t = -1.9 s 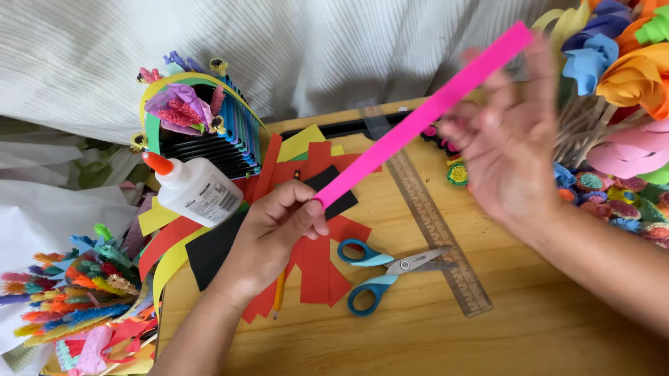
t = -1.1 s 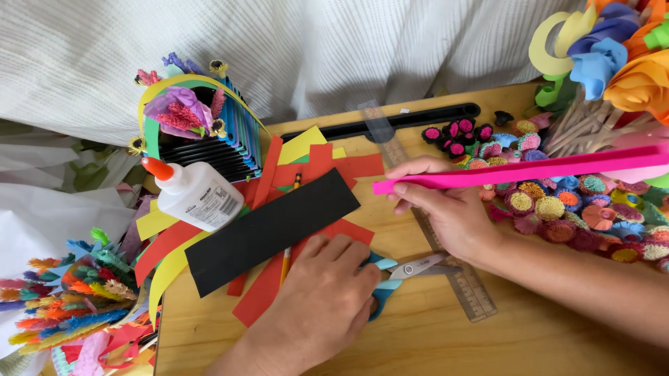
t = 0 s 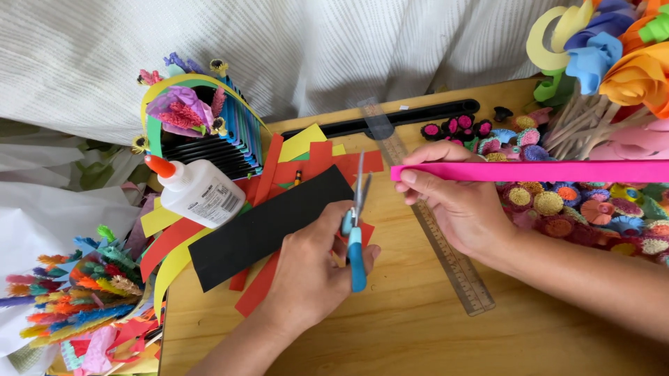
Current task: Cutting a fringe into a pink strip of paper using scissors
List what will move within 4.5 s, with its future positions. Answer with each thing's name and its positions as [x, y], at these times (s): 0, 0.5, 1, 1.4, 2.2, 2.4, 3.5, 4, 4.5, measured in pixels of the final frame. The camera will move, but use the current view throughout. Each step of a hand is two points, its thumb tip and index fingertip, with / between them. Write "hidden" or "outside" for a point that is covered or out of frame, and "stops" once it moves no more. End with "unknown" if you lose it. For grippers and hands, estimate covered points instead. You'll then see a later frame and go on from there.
pink paper strip: [533, 171] [507, 169] [496, 177] [492, 168] [496, 170] [497, 172] [494, 171] [493, 176] [494, 177]
blue-handled scissors: [355, 221] [340, 217] [353, 222] [353, 221] [354, 225] [354, 227] stops
left hand: [374, 252]/[360, 218] [367, 242]/[347, 205] [377, 253]/[355, 206] [378, 250]/[357, 211] [366, 255]/[354, 233] [365, 260]/[345, 249] [366, 261]/[347, 255] [369, 260]/[348, 261] [371, 260]/[347, 264]
right hand: [405, 176]/[409, 165] [371, 180]/[369, 168] [371, 189]/[373, 173] [369, 188]/[377, 171] [369, 192]/[379, 176] stops

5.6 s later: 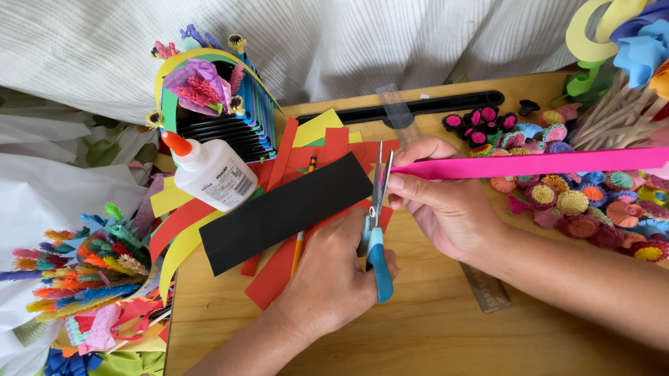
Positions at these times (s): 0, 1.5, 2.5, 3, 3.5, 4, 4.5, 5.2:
left hand: [386, 258]/[375, 246] [390, 253]/[368, 256] [388, 250]/[364, 255] [390, 256]/[377, 251] [393, 260]/[378, 251] [389, 252]/[366, 255] [392, 253]/[377, 251] [391, 255]/[378, 251]

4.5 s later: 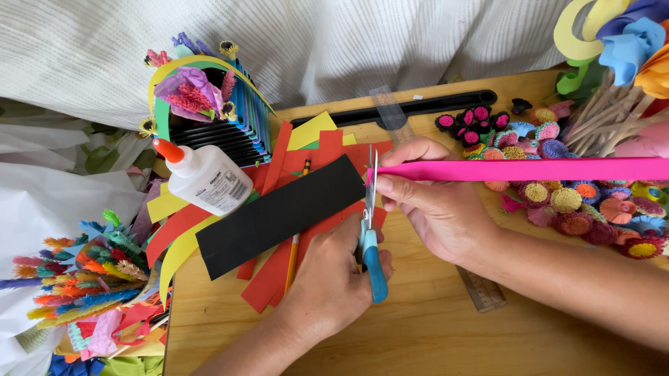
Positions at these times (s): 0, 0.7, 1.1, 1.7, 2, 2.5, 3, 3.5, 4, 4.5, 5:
left hand: [385, 254]/[370, 252] [384, 256]/[371, 252] [386, 260]/[375, 250] [384, 258]/[375, 246] [386, 254]/[372, 249] [387, 258]/[378, 241] [386, 260]/[378, 245] [385, 259]/[377, 244] [383, 254]/[370, 249] [381, 251]/[366, 250] [380, 253]/[362, 254]

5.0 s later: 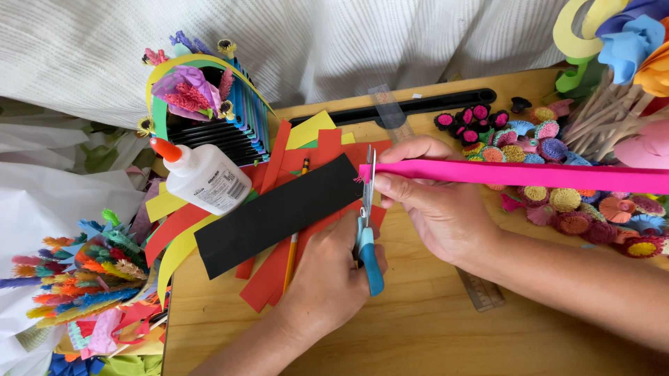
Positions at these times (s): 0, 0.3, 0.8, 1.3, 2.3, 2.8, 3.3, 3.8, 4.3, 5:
left hand: [378, 252]/[361, 253] [383, 260]/[374, 246] [381, 257]/[377, 242] [382, 257]/[381, 236] [382, 254]/[362, 252] [378, 253]/[366, 250] [379, 251]/[374, 241] [384, 257]/[379, 236] [383, 255]/[373, 247] [379, 250]/[371, 245]

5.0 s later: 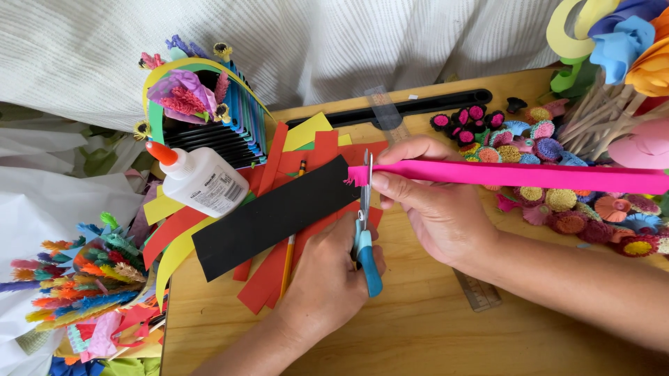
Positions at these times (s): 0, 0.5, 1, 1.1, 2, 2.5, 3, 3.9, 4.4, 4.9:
pink paper strip: [508, 174] [509, 177] [510, 179] [509, 180] [507, 184] [506, 185] [504, 184] [497, 183] stops

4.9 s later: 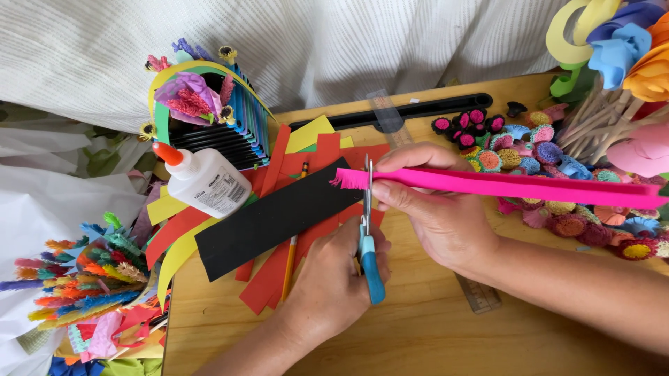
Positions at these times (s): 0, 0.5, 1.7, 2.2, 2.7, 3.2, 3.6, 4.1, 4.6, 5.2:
pink paper strip: [500, 185] [499, 186] [489, 185] [487, 186] [483, 186] [483, 188] [488, 192] [486, 192] [483, 189] [475, 189]

